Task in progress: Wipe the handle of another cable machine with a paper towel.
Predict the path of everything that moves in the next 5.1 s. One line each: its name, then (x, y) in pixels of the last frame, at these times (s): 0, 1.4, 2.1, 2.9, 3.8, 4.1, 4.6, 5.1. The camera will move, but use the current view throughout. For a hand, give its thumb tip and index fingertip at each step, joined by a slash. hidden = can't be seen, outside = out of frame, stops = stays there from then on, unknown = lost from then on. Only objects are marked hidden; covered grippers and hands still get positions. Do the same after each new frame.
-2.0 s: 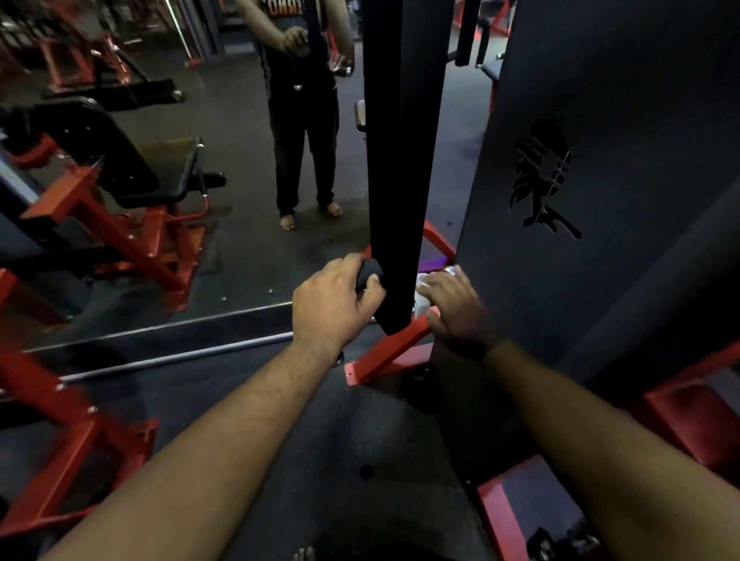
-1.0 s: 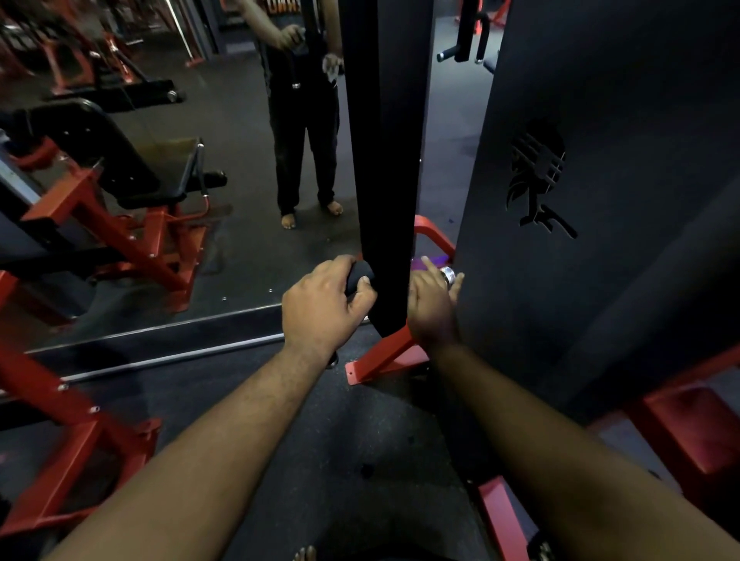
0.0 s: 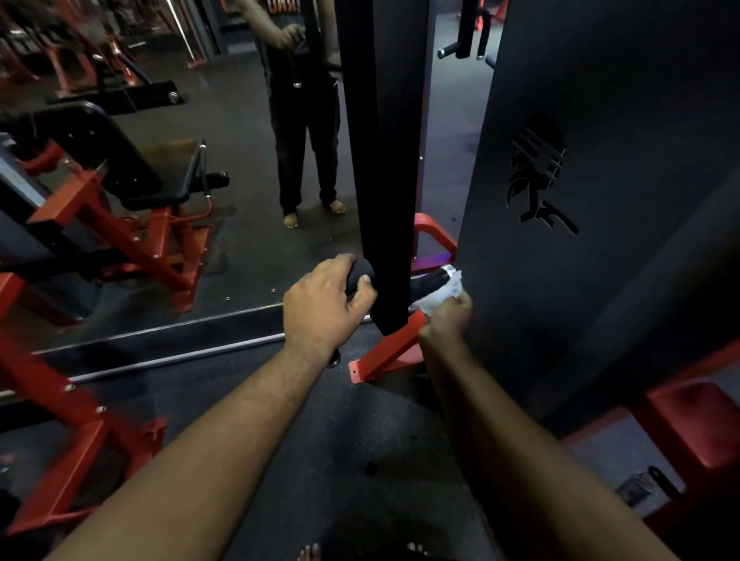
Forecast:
white paper towel: (441, 293) outside hidden hidden outside outside outside outside
left hand: (362, 278)/(352, 271) outside/(493, 493) unknown
right hand: (452, 282)/(444, 280) outside unknown

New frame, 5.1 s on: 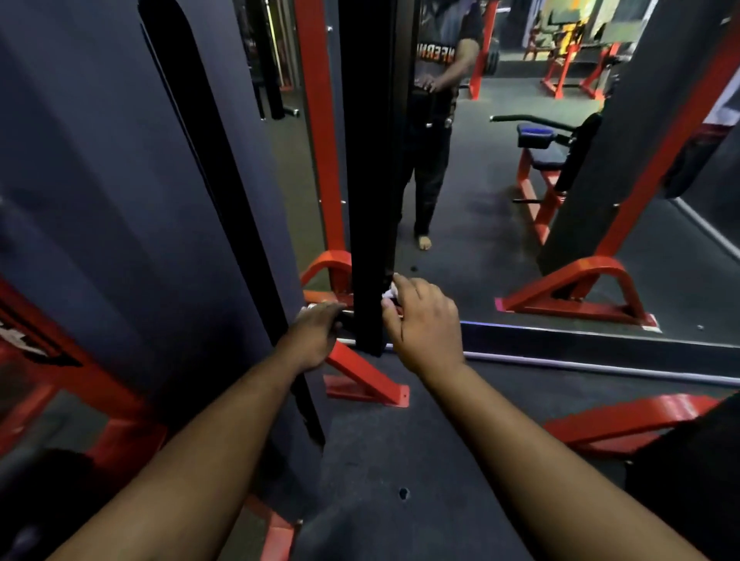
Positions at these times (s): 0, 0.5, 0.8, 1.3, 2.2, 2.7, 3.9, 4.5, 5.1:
white paper towel: (391, 294) (403, 275) hidden hidden (398, 280) (398, 281) (401, 260) (402, 263) (424, 313)
left hand: (335, 325)/(341, 316) (357, 309)/(349, 316) (358, 306)/(349, 311) (357, 308)/(349, 312) (359, 311)/(351, 315) (358, 311)/(350, 318) (362, 302)/(354, 308) stops
right hand: (390, 300)/(398, 286) (394, 311)/(405, 282) (408, 267)/(411, 281) (407, 279)/(405, 287) (396, 291)/(401, 273) (406, 296)/(401, 278) (399, 268)/(401, 265) (397, 282)/(405, 265) (458, 279)/(421, 314)

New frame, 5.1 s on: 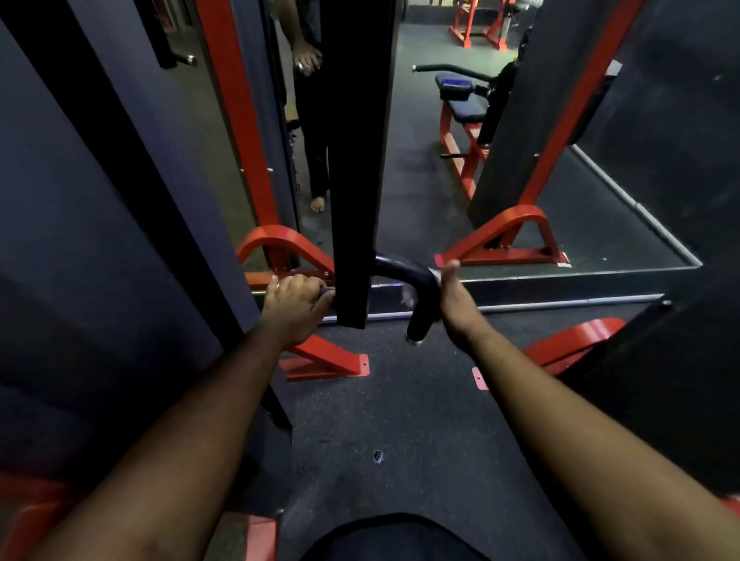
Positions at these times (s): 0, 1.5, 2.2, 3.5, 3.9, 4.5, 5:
white paper towel: (410, 296) (378, 258) (419, 283) (410, 311) (407, 316) (374, 263) (418, 278)
right hand: (448, 257)/(403, 296) (371, 298)/(385, 248) (388, 315)/(414, 263) (425, 262)/(408, 297) (468, 265)/(410, 298) (368, 269)/(378, 254) (434, 318)/(410, 294)

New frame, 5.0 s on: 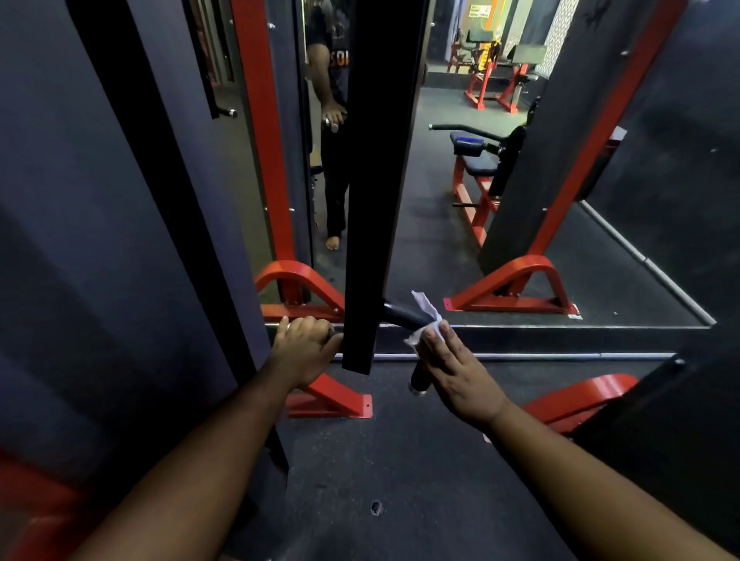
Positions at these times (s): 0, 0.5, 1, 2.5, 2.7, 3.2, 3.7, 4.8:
white paper towel: (425, 319) (443, 344) (436, 334) (315, 324) (310, 327) (294, 326) hidden (311, 390)
left hand: (339, 334)/(326, 339) (340, 331)/(327, 336) (340, 332)/(327, 334) (282, 388)/(285, 345) (274, 381)/(288, 347) (269, 377)/(288, 345) (262, 375)/(284, 343) (280, 370)/(285, 330)
right hand: (439, 359)/(418, 334) (435, 388)/(415, 362) (434, 369)/(420, 349) (304, 350)/(302, 318) (319, 351)/(319, 328) (305, 348)/(307, 333) (300, 345)/(305, 347) (319, 397)/(310, 389)

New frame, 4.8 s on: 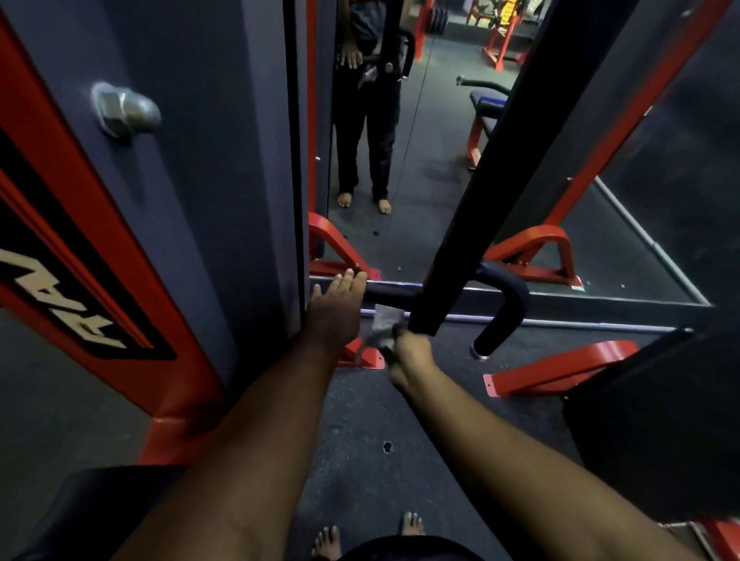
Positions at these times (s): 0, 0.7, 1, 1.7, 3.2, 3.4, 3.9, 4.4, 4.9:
white paper towel: (383, 327) (455, 388) (564, 496) outside hidden outside outside outside outside
left hand: (353, 307)/(357, 269) (371, 350)/(357, 301) (559, 496)/(555, 499) outside unknown
right hand: (389, 334)/(383, 326) (463, 384)/(460, 380) (570, 495)/(569, 494) outside unknown

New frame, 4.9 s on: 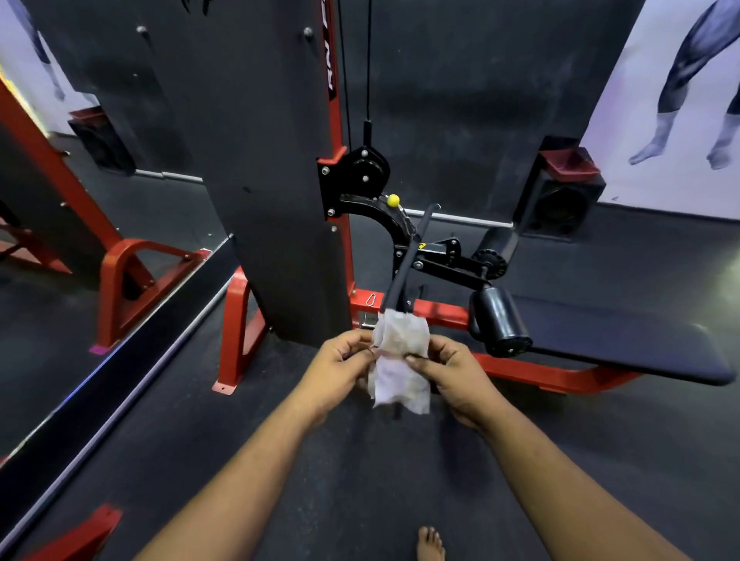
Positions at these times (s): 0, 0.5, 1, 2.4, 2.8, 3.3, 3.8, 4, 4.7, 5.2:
white paper towel: (400, 360) (434, 315) (421, 300) (405, 256) (411, 247) (417, 246) (402, 240) (402, 258) (401, 257) (412, 244)
left hand: (371, 355)/(385, 350) (418, 310)/(419, 306) (392, 304)/(386, 292) (398, 300)/(381, 305) stops
right hand: (408, 361)/(403, 351) (452, 293)/(447, 294) (427, 294)/(426, 292) (407, 266)/(397, 267) (410, 259)/(400, 259) (414, 246)/(413, 248) (411, 244)/(404, 246) (405, 269)/(397, 271) (411, 254)/(398, 258) (419, 251)/(412, 245)

